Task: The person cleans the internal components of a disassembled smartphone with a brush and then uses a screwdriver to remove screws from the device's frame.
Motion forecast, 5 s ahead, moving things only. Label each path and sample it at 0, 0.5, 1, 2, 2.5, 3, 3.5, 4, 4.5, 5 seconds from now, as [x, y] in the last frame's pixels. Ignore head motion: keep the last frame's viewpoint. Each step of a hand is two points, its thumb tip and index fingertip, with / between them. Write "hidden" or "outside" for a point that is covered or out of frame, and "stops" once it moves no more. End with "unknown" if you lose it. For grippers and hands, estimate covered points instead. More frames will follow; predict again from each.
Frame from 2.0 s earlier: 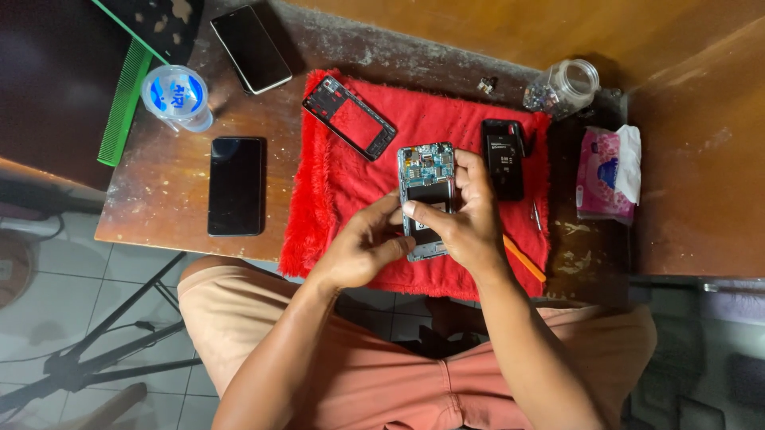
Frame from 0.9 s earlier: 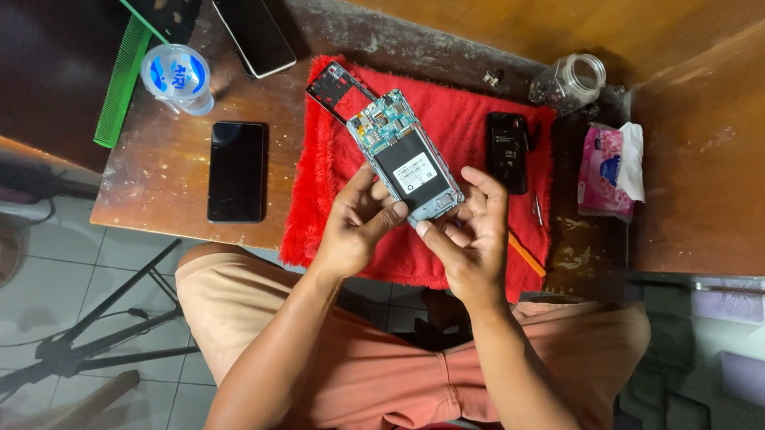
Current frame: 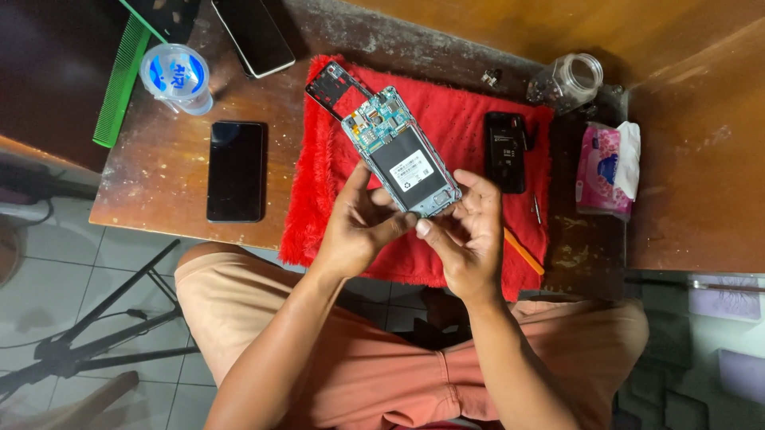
opened smartphone with exposed circuit board: [402, 153] [405, 157] [405, 158] [405, 158] [400, 158] [377, 148] [369, 144] [375, 157] stops
blue-handled screwdriver: hidden hidden hidden hidden hidden [454, 211] [457, 205] [495, 133] [462, 93] [459, 95]
left hand: [418, 223]/[399, 155] [423, 230]/[402, 163] [426, 235]/[402, 161] [428, 236]/[406, 164] [424, 233]/[402, 158] [399, 210]/[375, 146] [385, 200]/[363, 143] [394, 203]/[372, 151] [399, 203]/[382, 152] [399, 204]/[384, 154]
right hand: [421, 220]/[456, 172] [434, 224]/[462, 180] [434, 225]/[461, 184] [433, 226]/[461, 185] [429, 231]/[454, 186] [488, 194]/[504, 174] [459, 220]/[463, 209] [514, 135]/[508, 134] [474, 78]/[480, 73] [473, 79]/[478, 75]

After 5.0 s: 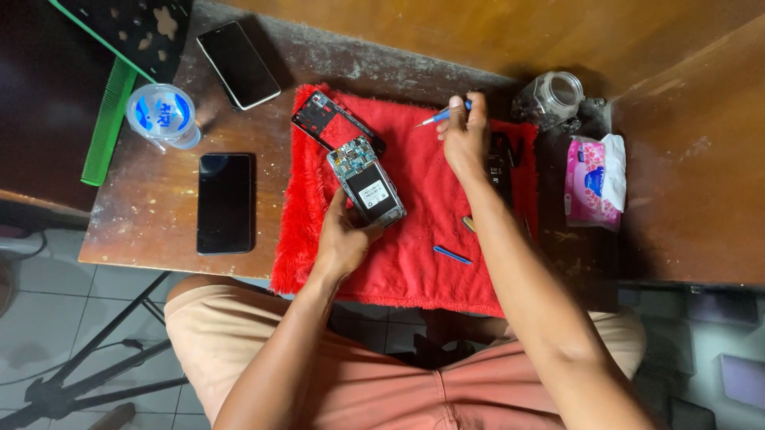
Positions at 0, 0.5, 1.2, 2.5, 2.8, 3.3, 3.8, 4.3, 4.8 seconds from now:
opened smartphone with exposed circuit board: [366, 183] [365, 176] [373, 182] [388, 201] stops
blue-handled screwdriver: [443, 115] [468, 183] [454, 224] [469, 226] [473, 231] [464, 237] [474, 249] stops
left hand: [388, 226]/[371, 177] [392, 226]/[363, 173] [407, 234]/[377, 185] [399, 248]/[374, 186] [377, 240]/[355, 185] [424, 229]/[422, 227] [424, 238]/[423, 228] [426, 244]/[423, 236] [426, 246]/[423, 242]
right hand: [457, 98]/[462, 94] [508, 171]/[494, 166] [433, 223]/[441, 214] [454, 220]/[460, 217] [453, 226]/[461, 221] [443, 230]/[454, 224] [449, 241]/[459, 236] [450, 245]/[459, 240] [449, 246]/[459, 244]

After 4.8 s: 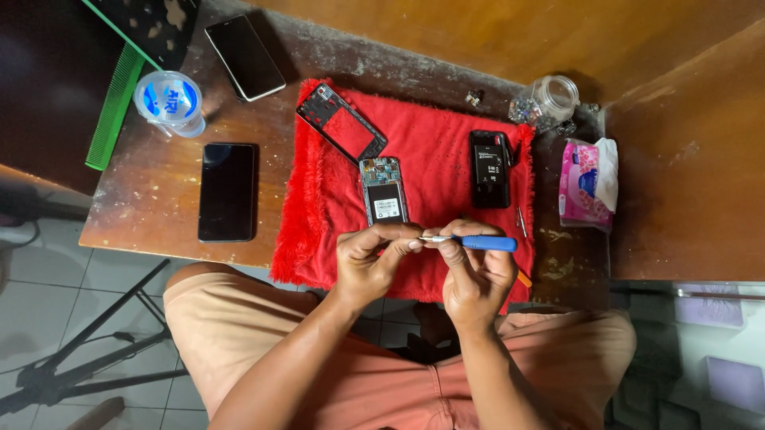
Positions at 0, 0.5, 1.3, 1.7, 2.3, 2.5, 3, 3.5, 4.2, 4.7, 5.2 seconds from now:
blue-handled screwdriver: [473, 241] [474, 245] [473, 251] [473, 255] [477, 244] [468, 237] [418, 224] stops
left hand: [423, 236]/[421, 232] [424, 240]/[421, 234] [421, 242]/[420, 234] [422, 241]/[420, 238] [422, 245]/[422, 220] [377, 218]/[377, 201] [350, 225]/[352, 215] [375, 245]/[382, 237] stops
right hand: [446, 237]/[456, 235] [448, 243]/[456, 239] [451, 247]/[459, 243] [445, 249]/[456, 245] [451, 240]/[461, 238] [439, 231]/[448, 231] [394, 231]/[403, 226] stops

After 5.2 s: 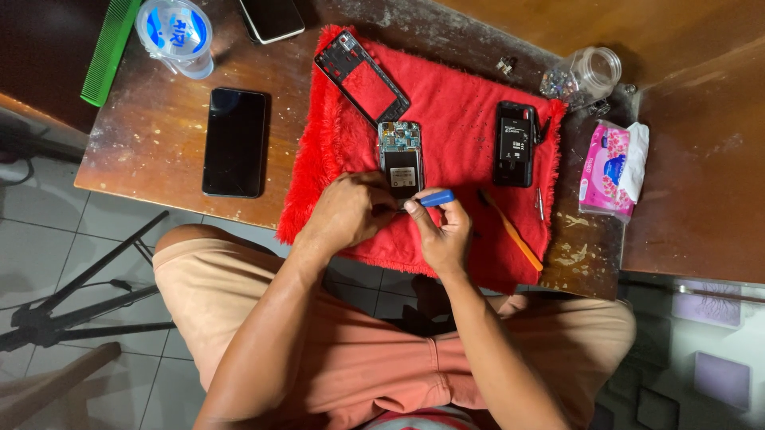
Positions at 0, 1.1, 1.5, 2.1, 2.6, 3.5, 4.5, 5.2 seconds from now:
blue-handled screwdriver: [430, 199] [415, 205] [403, 202] [405, 204] [439, 192] [461, 199] [462, 196] [472, 206]
left hand: [392, 216]/[395, 210] [392, 217]/[393, 203] [389, 215]/[392, 201] [393, 216]/[393, 207] [394, 216]/[395, 197] [396, 178]/[387, 178] [408, 194]/[396, 190] [438, 185]/[436, 171]
right hand: [407, 202]/[416, 197] [396, 209]/[406, 199] [393, 208]/[393, 181] [406, 209]/[403, 199] [437, 193]/[445, 178] [465, 200]/[476, 198] [468, 200]/[477, 197] [482, 214]/[495, 215]

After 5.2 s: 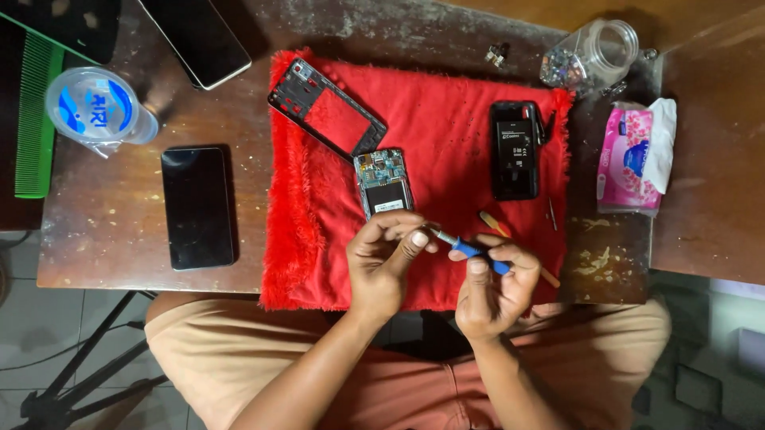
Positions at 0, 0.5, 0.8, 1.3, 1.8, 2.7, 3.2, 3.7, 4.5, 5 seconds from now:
blue-handled screwdriver: [469, 248] [468, 271] [467, 286] [468, 296] [467, 299] [430, 249] [423, 246] [421, 249] [415, 252] [408, 254]
left hand: [425, 235]/[421, 218] [415, 250]/[418, 238] [415, 263]/[418, 252] [414, 268]/[414, 259] [411, 262]/[412, 251] [360, 239]/[366, 231] [382, 263]/[385, 247] stops
right hand: [481, 257]/[496, 257] [472, 285]/[495, 282] [472, 299]/[497, 298] [472, 306]/[491, 303] [457, 301]/[477, 296] [419, 248]/[422, 242] [411, 246]/[416, 239] [408, 248]/[414, 241] [400, 252]/[409, 245] [390, 260]/[398, 245]

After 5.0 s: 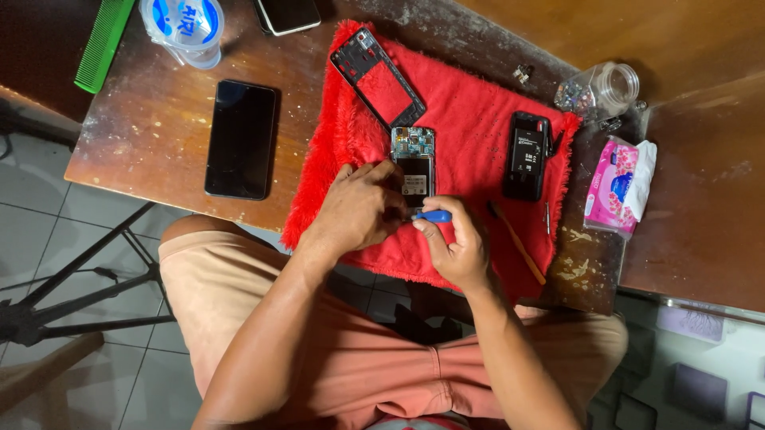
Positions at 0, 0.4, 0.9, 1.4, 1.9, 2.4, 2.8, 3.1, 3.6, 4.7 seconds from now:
blue-handled screwdriver: [433, 216] [428, 216] [422, 221] [416, 217] [424, 219] [429, 210] [500, 134] [493, 94] [506, 104] [484, 227]
left hand: [400, 226]/[403, 215] [401, 225]/[402, 216] [400, 225]/[403, 215] [399, 225]/[403, 216] [400, 226]/[403, 214] [401, 225]/[404, 214] [398, 219]/[408, 201] [396, 212]/[403, 190] [404, 177]/[398, 169] [431, 191]/[429, 181]
right hand: [416, 219]/[426, 206] [426, 221]/[423, 204] [413, 228]/[421, 212] [424, 222]/[416, 210] [412, 227]/[441, 215] [417, 216]/[428, 209] [512, 133]/[506, 129] [498, 86]/[496, 90] [523, 98]/[516, 98] [513, 242]/[494, 219]

